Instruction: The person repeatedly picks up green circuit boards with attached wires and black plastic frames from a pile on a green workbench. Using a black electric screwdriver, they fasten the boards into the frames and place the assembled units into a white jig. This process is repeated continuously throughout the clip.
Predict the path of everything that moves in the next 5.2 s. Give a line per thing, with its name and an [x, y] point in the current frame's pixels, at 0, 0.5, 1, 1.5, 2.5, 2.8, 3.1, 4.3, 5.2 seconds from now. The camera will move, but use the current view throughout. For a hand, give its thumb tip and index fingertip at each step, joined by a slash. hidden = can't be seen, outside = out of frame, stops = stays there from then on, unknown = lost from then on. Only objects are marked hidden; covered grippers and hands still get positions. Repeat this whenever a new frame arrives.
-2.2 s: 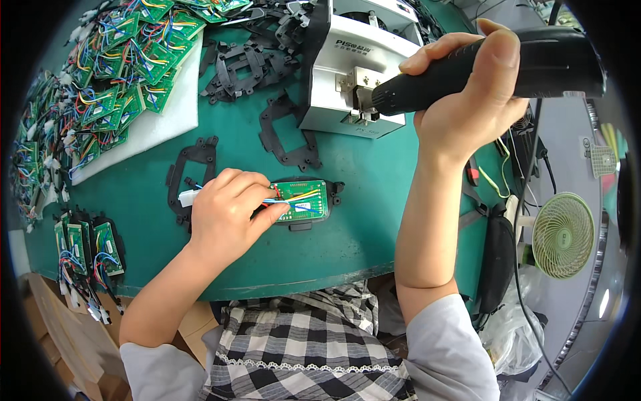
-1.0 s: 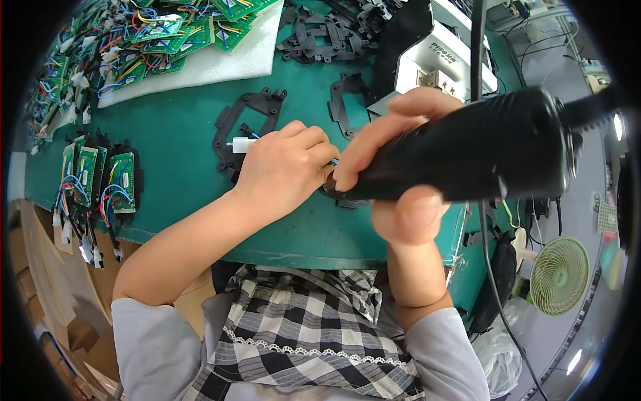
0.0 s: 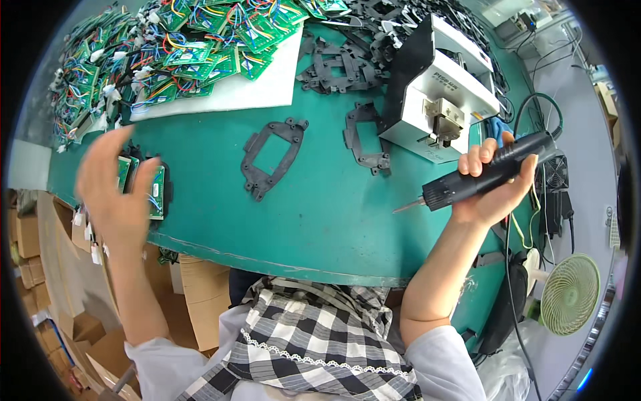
black electric screwdriver: [486, 172] [485, 177] [489, 176] [481, 170] [474, 166] [478, 169] [562, 161] [494, 171] [494, 181]
black plastic frame: hidden hidden [282, 227] [321, 208] [321, 208] [321, 208] [336, 213] [342, 211] [344, 209]
green circuit board with wires: hidden hidden hidden [170, 49] [313, 180] [331, 201] [343, 205] stops
left hand: [149, 160]/[132, 133] [330, 64]/[301, 55] [284, 214]/[287, 202] [182, 69]/[192, 47] [283, 188]/[282, 172] [313, 215]/[310, 196] [322, 222]/[328, 188] [320, 219]/[323, 191] [321, 221]/[323, 191]
right hand: [536, 163]/[506, 133] [530, 167]/[501, 140] [534, 169]/[508, 142] [520, 157]/[496, 141] [509, 155]/[487, 139] [512, 158]/[491, 140] [584, 161]/[564, 126] [489, 166]/[480, 127] [523, 184]/[499, 137]

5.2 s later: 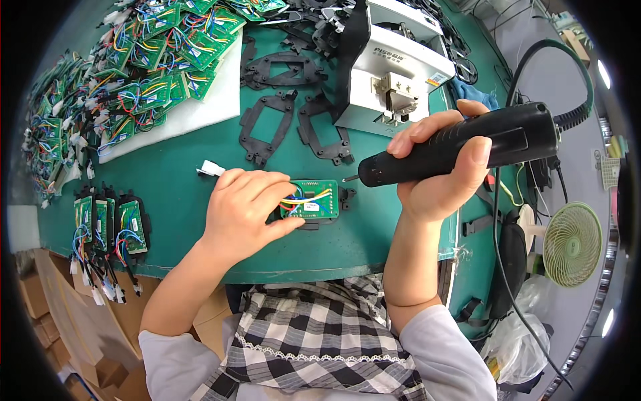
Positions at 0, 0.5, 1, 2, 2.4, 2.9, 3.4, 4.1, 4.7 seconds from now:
black electric screwdriver: [456, 146] [450, 142] [435, 145] [457, 150] [444, 171] [503, 112] [491, 87] [351, 85] [506, 83]
black plastic frame: [312, 205] [313, 205] [314, 205] [319, 195] [319, 197] [323, 197] [322, 197] [316, 207] [324, 198]
green circuit board with wires: [309, 199] [308, 201] [309, 201] [315, 191] [314, 192] [320, 191] [318, 191] [311, 196] [322, 190]
right hand: [486, 144]/[455, 99] [449, 141]/[435, 94] [402, 172]/[392, 103] [472, 151]/[445, 101] [427, 198]/[415, 127] [546, 94]/[515, 62] [514, 50]/[486, 39] [277, 115]/[300, 70] [540, 52]/[511, 37]

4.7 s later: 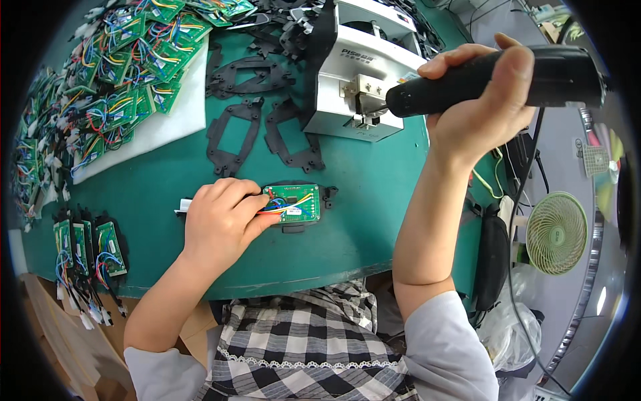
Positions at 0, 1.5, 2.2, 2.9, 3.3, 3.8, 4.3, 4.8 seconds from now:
black electric screwdriver: [486, 82] [412, 136] [321, 175] [446, 141] [429, 142] [430, 151] [434, 151] [436, 152]
black plastic frame: [295, 209] [287, 212] [286, 231] [77, 210] [62, 237] stops
green circuit board with wires: [292, 203] [289, 203] [283, 207] [70, 211] [62, 242] stops
black plastic frame: hidden hidden hidden hidden hidden hidden [261, 16] [285, 212]
left hand: [271, 222]/[263, 201] [265, 212]/[264, 200] [267, 208]/[264, 199] [105, 222]/[78, 205] [51, 231]/[47, 224] [263, 88]/[256, 76] [252, 18]/[248, 13] [288, 193]/[288, 172]
right hand: [526, 50]/[492, 33] [477, 116]/[421, 64] [270, 239]/[288, 121] [498, 122]/[462, 98] [478, 120]/[442, 99] [478, 134]/[444, 110] [483, 136]/[448, 110] [491, 141]/[461, 111]

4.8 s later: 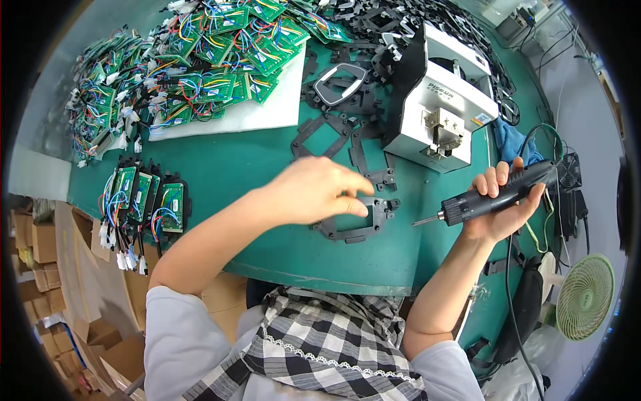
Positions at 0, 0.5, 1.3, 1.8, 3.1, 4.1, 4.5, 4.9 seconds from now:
black electric screwdriver: [496, 193] [497, 194] [542, 166] [536, 149] [475, 167] [536, 133] [535, 162] [485, 196]
green circuit board with wires: hidden [263, 18] [347, 204] [343, 192] [359, 218] [359, 217] [362, 211] [360, 211]
left hand: [363, 202]/[366, 184] [247, 33]/[259, 2] [325, 227]/[328, 191] [329, 221]/[318, 190] [340, 239]/[343, 212] [336, 240]/[343, 209] [340, 235]/[338, 203] [338, 232]/[333, 207]
right hand: [543, 191]/[522, 158] [540, 188]/[518, 157] [583, 166]/[562, 126] [558, 129]/[546, 101] [464, 167]/[461, 123] [558, 108]/[542, 89] [564, 145]/[541, 105] [493, 202]/[481, 148]

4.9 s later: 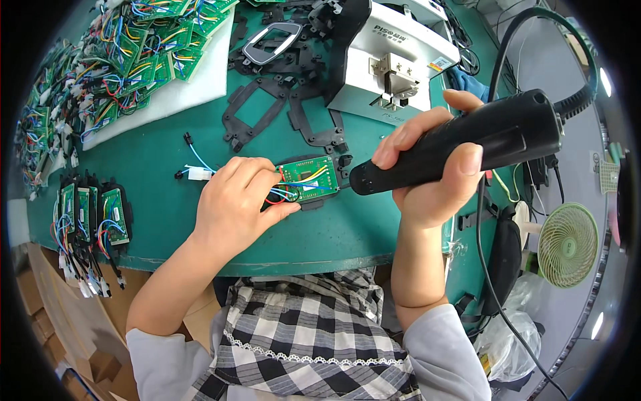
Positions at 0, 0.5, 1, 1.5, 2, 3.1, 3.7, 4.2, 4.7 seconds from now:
black electric screwdriver: [456, 143] [453, 161] [511, 81] [411, 85] [367, 76] [510, 83] [383, 144] [351, 191] [431, 149]
black plastic frame: [311, 183] [312, 183] [320, 187] [318, 190] [318, 195] [320, 187] [316, 200] [311, 189] [319, 193]
green circuit board with wires: [307, 179] [308, 179] [317, 183] [317, 183] [317, 184] [317, 182] [308, 180] [309, 178] [321, 185]
left hand: [288, 207]/[276, 180] [285, 203]/[277, 179] [288, 205]/[287, 180] [292, 203]/[290, 180] [295, 203]/[292, 180] [290, 193]/[283, 181] [293, 189]/[290, 172] [293, 189]/[288, 176] [296, 200]/[294, 169]
right hand: [471, 149]/[442, 88] [457, 184]/[433, 103] [553, 60]/[523, 35] [423, 72]/[387, 32] [305, 118]/[317, 48] [543, 63]/[512, 38] [348, 189]/[355, 78] [311, 266]/[324, 99] [515, 150]/[442, 73]

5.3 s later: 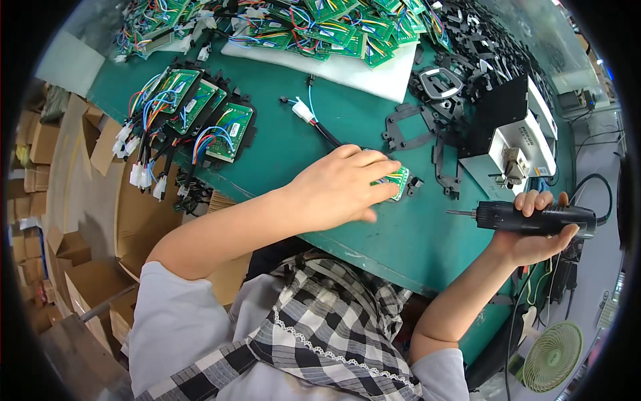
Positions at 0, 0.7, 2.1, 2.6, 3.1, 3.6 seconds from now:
black electric screwdriver: [534, 219] [528, 219] [519, 218] [532, 228] [584, 215] [575, 219]
black plastic frame: [393, 184] [205, 49] hidden hidden [222, 76] [222, 76]
green circuit board with wires: [387, 179] [194, 50] hidden [207, 76] stops
green circuit board with wires: hidden hidden outside [437, 38] [408, 172] [415, 203]
left hand: [370, 216]/[393, 187] [193, 64]/[188, 33] outside [414, 62]/[441, 13] [374, 179]/[407, 149] [382, 205]/[409, 178]
right hand: [574, 233]/[561, 191] [565, 227]/[552, 196] [558, 219]/[542, 191] [568, 233]/[554, 206] [610, 215]/[600, 188] [601, 222]/[591, 189]

